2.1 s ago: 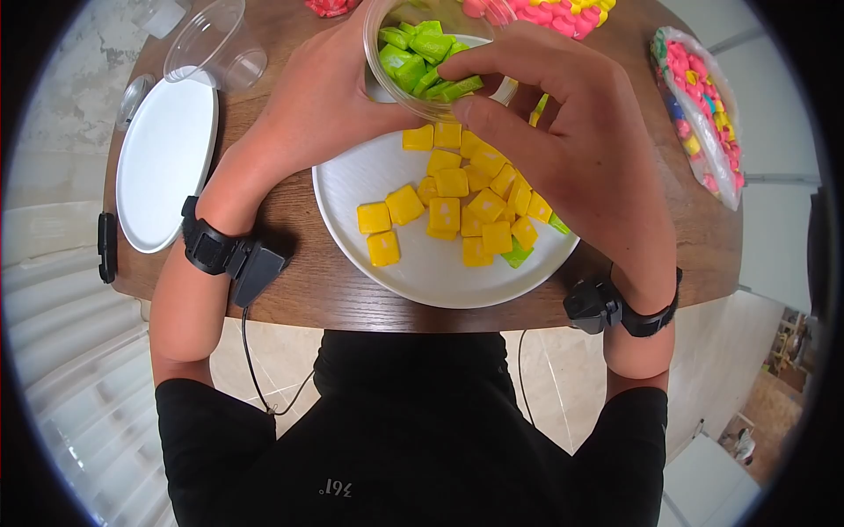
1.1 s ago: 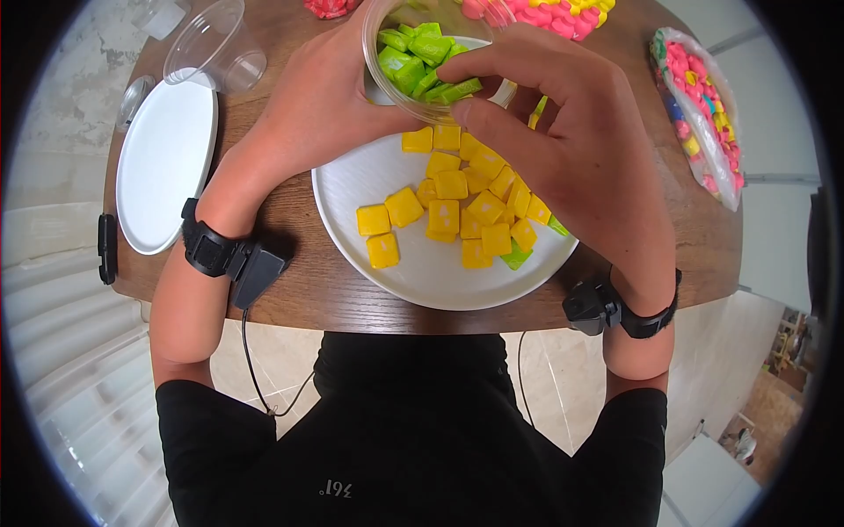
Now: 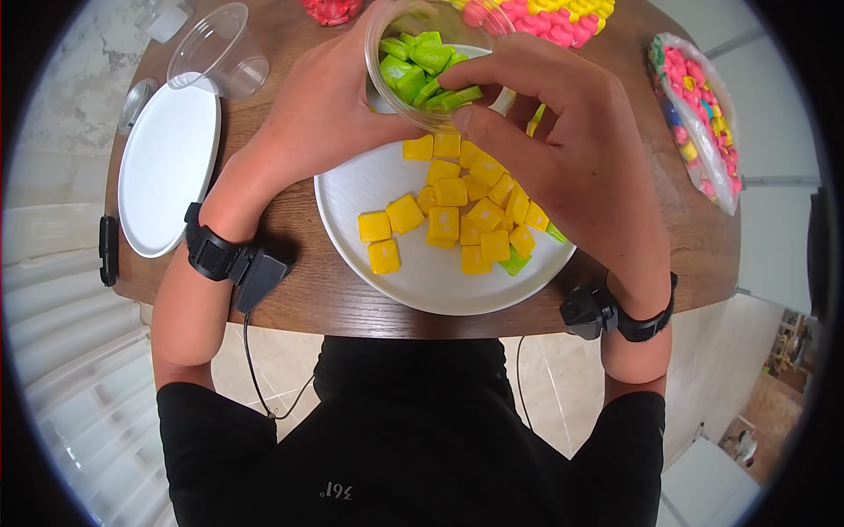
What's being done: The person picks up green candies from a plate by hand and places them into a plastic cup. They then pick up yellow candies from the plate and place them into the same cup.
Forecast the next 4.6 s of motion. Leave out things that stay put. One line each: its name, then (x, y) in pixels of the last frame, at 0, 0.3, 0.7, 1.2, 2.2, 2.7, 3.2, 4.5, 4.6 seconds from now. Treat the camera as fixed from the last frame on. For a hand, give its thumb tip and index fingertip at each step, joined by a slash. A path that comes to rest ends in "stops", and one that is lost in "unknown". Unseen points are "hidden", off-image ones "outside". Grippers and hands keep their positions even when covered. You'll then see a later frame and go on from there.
clear plastic cup with green candies: (435, 63) (434, 63) (432, 61) (437, 59) (407, 49) (426, 53) (442, 46) (428, 60) (427, 60)
green wrapped square candy: (462, 97) (433, 92) (432, 91) (432, 92) (406, 71) (424, 81) (441, 78) (426, 94) (426, 94)
green wrapped square candy: hidden hidden hidden (538, 109) (538, 109) (538, 109) (538, 109) (557, 124) (556, 128)
left hand: (424, 114)/(419, 20) (427, 114)/(418, 14) (433, 115)/(426, 17) (427, 119)/(420, 12) (398, 96)/(400, 18) (414, 103)/(409, 18) (438, 108)/(426, 14) (428, 118)/(414, 20) (431, 117)/(416, 19)
right hand: (473, 116)/(459, 85) (471, 111)/(456, 65) (479, 99)/(461, 58) (581, 40)/(559, 8) unknown

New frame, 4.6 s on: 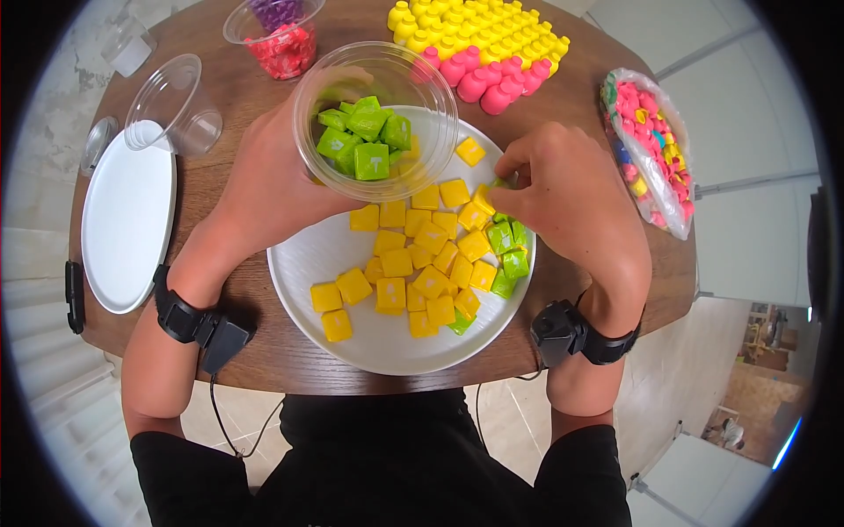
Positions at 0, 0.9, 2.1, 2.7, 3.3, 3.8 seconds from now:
green wrapped square candy: (501, 183) (388, 147) (394, 132) (391, 135) stops
right hand: (507, 184)/(515, 167) (421, 132)/(395, 116) (418, 121)/(397, 106) (415, 123)/(397, 111) (410, 126)/(393, 114) (408, 128)/(393, 114)

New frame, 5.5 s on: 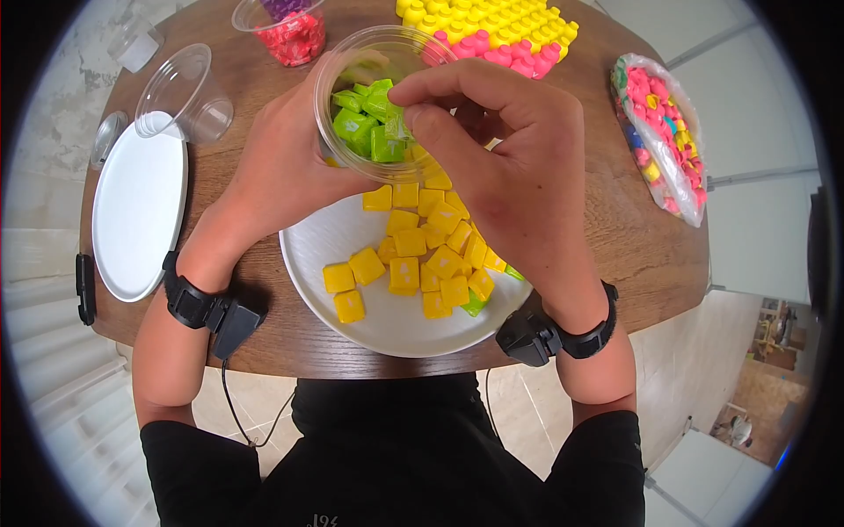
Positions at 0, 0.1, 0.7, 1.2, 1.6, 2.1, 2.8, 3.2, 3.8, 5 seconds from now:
clear plastic cup with green candies: (385, 105) (385, 106) (385, 106) (386, 105) (386, 106) (387, 107) (386, 108) (373, 82) (355, 49) (323, 108)
green wrapped square candy: hidden (399, 124) (399, 125) (399, 125) (399, 126) (399, 127) (389, 140) (377, 116) (338, 85) hidden
left hand: (381, 169)/(374, 56) (380, 168)/(375, 57) (378, 170)/(375, 52) (378, 169)/(375, 55) (379, 168)/(376, 55) (376, 167)/(376, 57) (382, 167)/(375, 58) (382, 144)/(365, 41) (383, 122)/(349, 34) (341, 146)/(322, 60)

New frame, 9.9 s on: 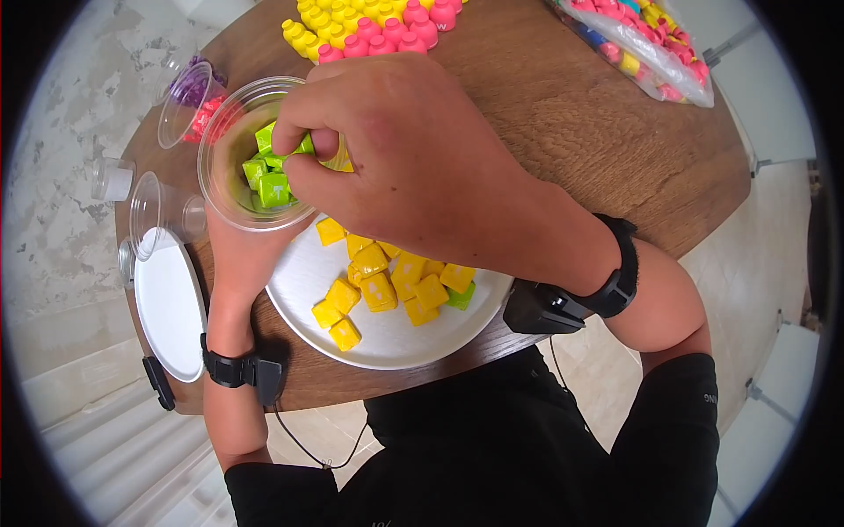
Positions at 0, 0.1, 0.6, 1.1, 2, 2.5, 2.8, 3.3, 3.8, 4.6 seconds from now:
right hand: (310, 157)/(340, 157) (311, 157)/(339, 158) (313, 158)/(339, 158) (314, 158)/(344, 159) (316, 162)/(349, 162) (316, 166)/(345, 162) (315, 169)/(348, 161) stops

